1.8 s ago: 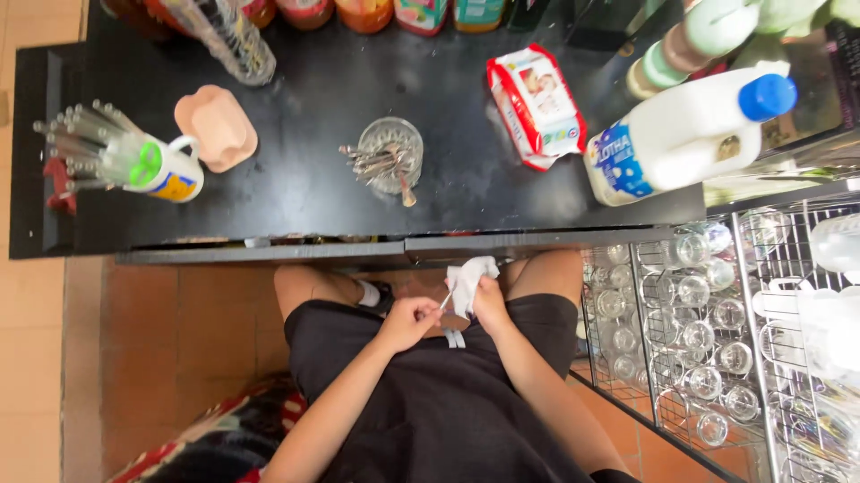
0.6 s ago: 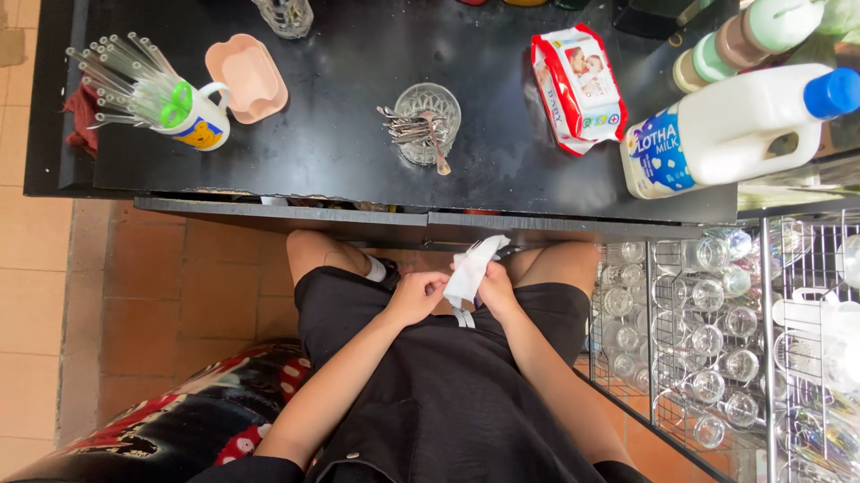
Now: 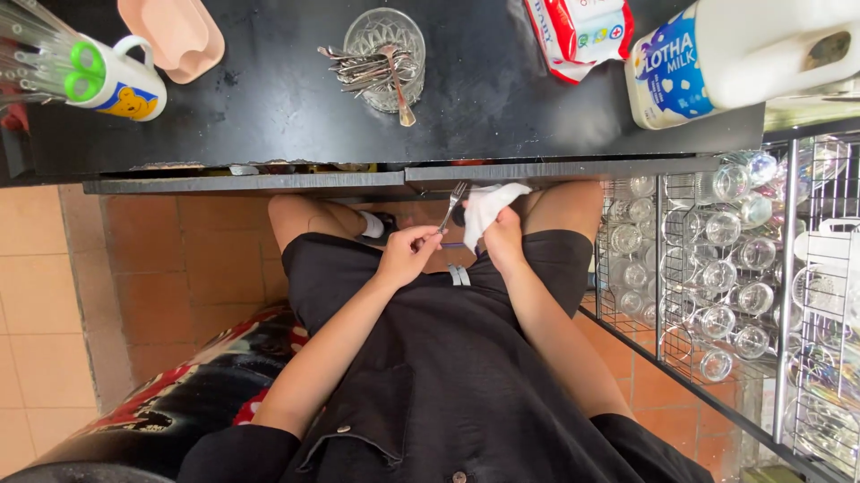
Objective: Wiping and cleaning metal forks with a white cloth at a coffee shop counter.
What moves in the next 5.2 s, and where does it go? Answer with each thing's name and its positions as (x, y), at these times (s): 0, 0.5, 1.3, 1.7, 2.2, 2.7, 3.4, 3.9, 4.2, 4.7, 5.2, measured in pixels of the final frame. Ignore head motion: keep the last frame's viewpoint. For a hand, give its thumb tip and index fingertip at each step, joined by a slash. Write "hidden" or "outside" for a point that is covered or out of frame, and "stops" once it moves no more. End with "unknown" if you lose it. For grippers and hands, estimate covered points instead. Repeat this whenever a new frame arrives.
white cloth: (486, 208) (469, 220) (476, 214) (483, 212) (474, 217) (479, 213) (477, 219) (491, 211) (478, 218) stops
small metal fork: (449, 213) (445, 236) stops
left hand: (438, 238)/(443, 231) (440, 246)/(442, 242) (442, 249)/(447, 245) (440, 248)/(445, 245) (441, 250)/(446, 247) (445, 254)/(447, 254) (446, 250)/(450, 245) stops
right hand: (473, 207)/(468, 199) (462, 221)/(454, 209) (469, 212)/(462, 205) (474, 211)/(471, 204) (466, 218)/(459, 211) (472, 215)/(468, 209) (466, 226)/(461, 217) (476, 215)/(474, 202) (468, 222)/(460, 216) (469, 216)/(464, 201) (468, 216)/(460, 204)

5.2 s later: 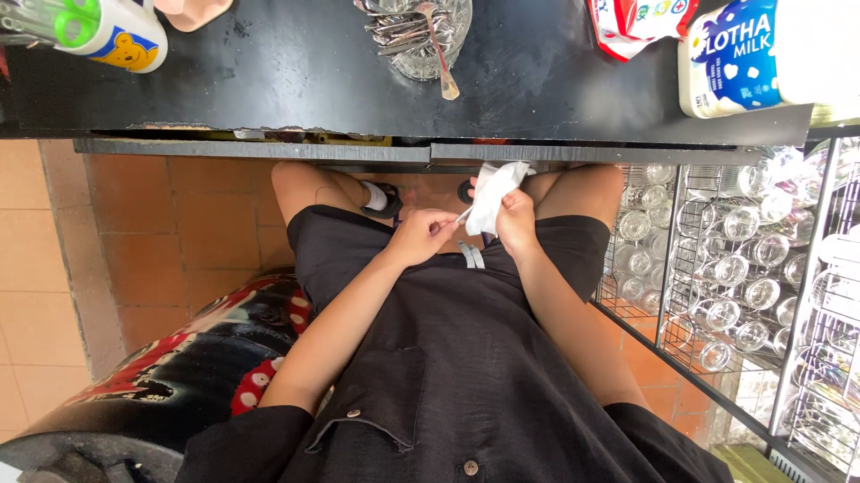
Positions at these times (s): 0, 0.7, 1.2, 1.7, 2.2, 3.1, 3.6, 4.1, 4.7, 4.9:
white cloth: (493, 192) (490, 199) (492, 194) (490, 199) (499, 193) (472, 213) (501, 189) (481, 194) (475, 213) (470, 206)
small metal fork: (465, 213) (461, 221) (463, 216) (462, 218) (464, 221) (458, 220) (454, 220) (323, 93) (341, 16) (342, 20)
left hand: (454, 228)/(460, 219) (456, 230)/(461, 223) (457, 228)/(461, 222) (457, 229)/(463, 225) (457, 228)/(463, 223) (453, 227)/(459, 222) (436, 235)/(438, 234) (330, 135)/(328, 127) (346, 2)/outside outside
right hand: (484, 194)/(477, 181) (483, 196)/(475, 184) (480, 197)/(474, 188) (481, 197)/(471, 190) (493, 188)/(482, 177) (467, 203)/(453, 190) (494, 180)/(485, 170) (476, 196)/(459, 183) (474, 202)/(454, 196) (462, 210)/(447, 202)

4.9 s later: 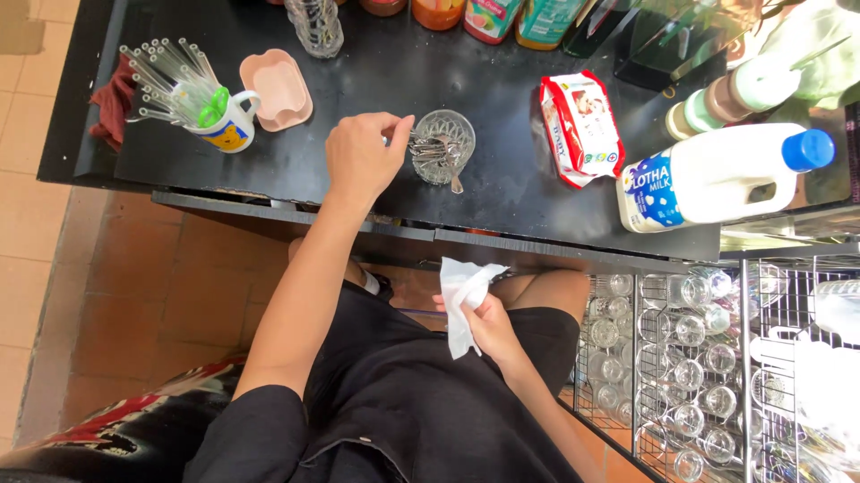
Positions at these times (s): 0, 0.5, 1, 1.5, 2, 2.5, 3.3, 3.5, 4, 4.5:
white cloth: (462, 298) (459, 302) (495, 289) (466, 294) (474, 281) (472, 278) (474, 280) (462, 279) (465, 279) (458, 280)
small metal fork: hidden (367, 86) (453, 280) (447, 287) stops
left hand: (409, 118)/(402, 126) (354, 75)/(354, 81) (419, 280)/(428, 277) (440, 298)/(443, 284) (441, 304)/(449, 308) (443, 298)/(453, 300) (442, 302)/(452, 306) (441, 301)/(451, 301) (439, 296)/(444, 303) (445, 294)/(447, 302)
right hand: (455, 301)/(443, 292) (452, 305)/(440, 293) (498, 278)/(478, 255) (467, 282)/(449, 271) (464, 279)/(475, 267) (470, 277)/(464, 272) (468, 277)/(471, 264) (466, 277)/(460, 274) (474, 274)/(464, 277) (451, 290)/(445, 285)

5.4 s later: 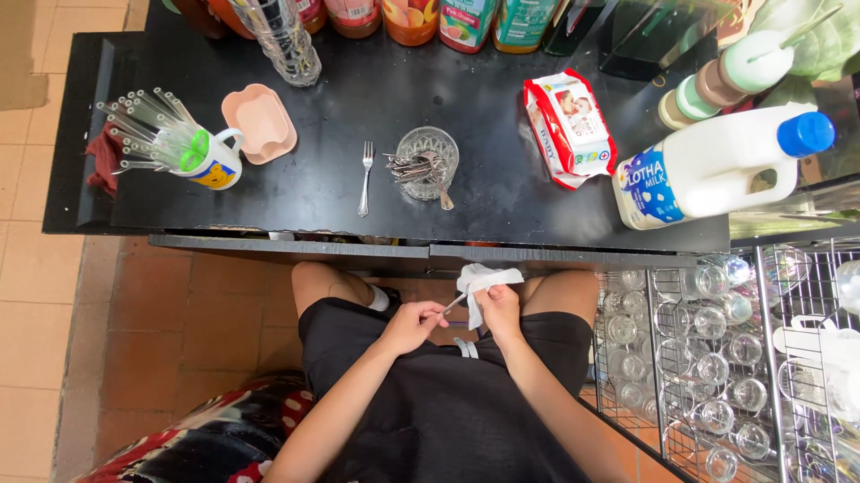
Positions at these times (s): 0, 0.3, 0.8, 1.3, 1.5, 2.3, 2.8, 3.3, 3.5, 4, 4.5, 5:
white cloth: (481, 284) (480, 286) (463, 299) (483, 287) (472, 291) (472, 295) (470, 294) (459, 307) (460, 302) (479, 292) (462, 303) (490, 294)
right hand: (477, 287)/(474, 284) (475, 291)/(474, 280) (460, 304)/(453, 304) (478, 289)/(472, 288) (479, 286)/(470, 292) (480, 287)/(468, 287) (478, 287)/(466, 285) (456, 305)/(453, 313) (465, 295)/(459, 302) (476, 290)/(471, 299) (452, 307)/(450, 305) (487, 286)/(486, 292)

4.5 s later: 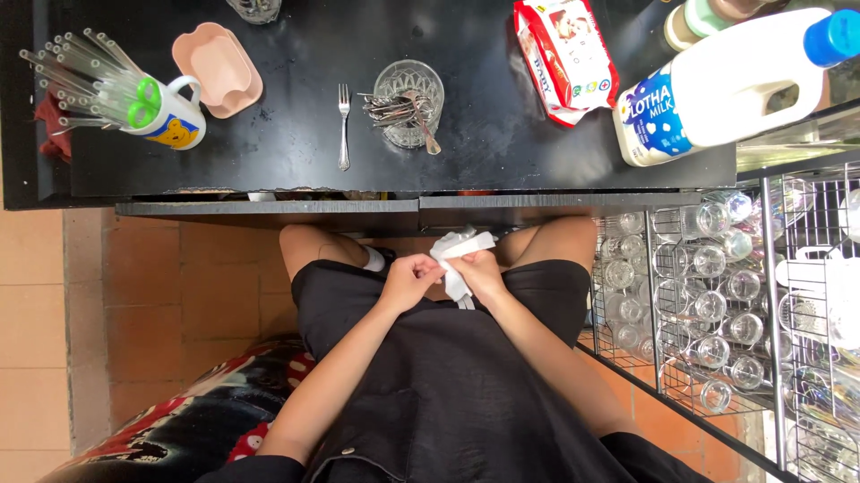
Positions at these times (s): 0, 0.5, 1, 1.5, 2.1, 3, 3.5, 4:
white cloth: (458, 255) (487, 244) (476, 244) (472, 244) (468, 248) (475, 250) (462, 252) (461, 254)
right hand: (449, 259)/(446, 258) (483, 237)/(483, 242) (470, 243)/(469, 246) (482, 236)/(470, 232) (474, 237)/(469, 253) (476, 239)/(469, 241) (456, 252)/(453, 251) (458, 250)/(458, 264)

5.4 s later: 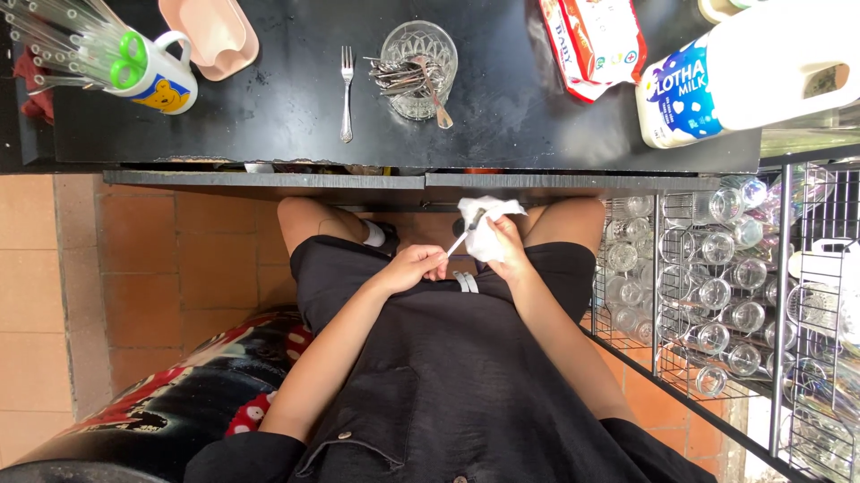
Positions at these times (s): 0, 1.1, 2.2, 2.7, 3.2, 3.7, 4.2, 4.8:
white cloth: (486, 225) (484, 222) (467, 229) (481, 224) (478, 224) (467, 230) (485, 223) (468, 226)
small metal fork: (460, 239) (460, 249) (445, 253) (450, 247) (445, 250) (442, 251) (449, 236) (446, 246)
right hand: (485, 217)/(475, 213) (474, 218)/(471, 225) (467, 230)/(460, 227) (477, 220)/(472, 218) (473, 222)/(469, 220) (467, 226)/(462, 220) (478, 223)/(476, 215) (461, 233)/(456, 223)

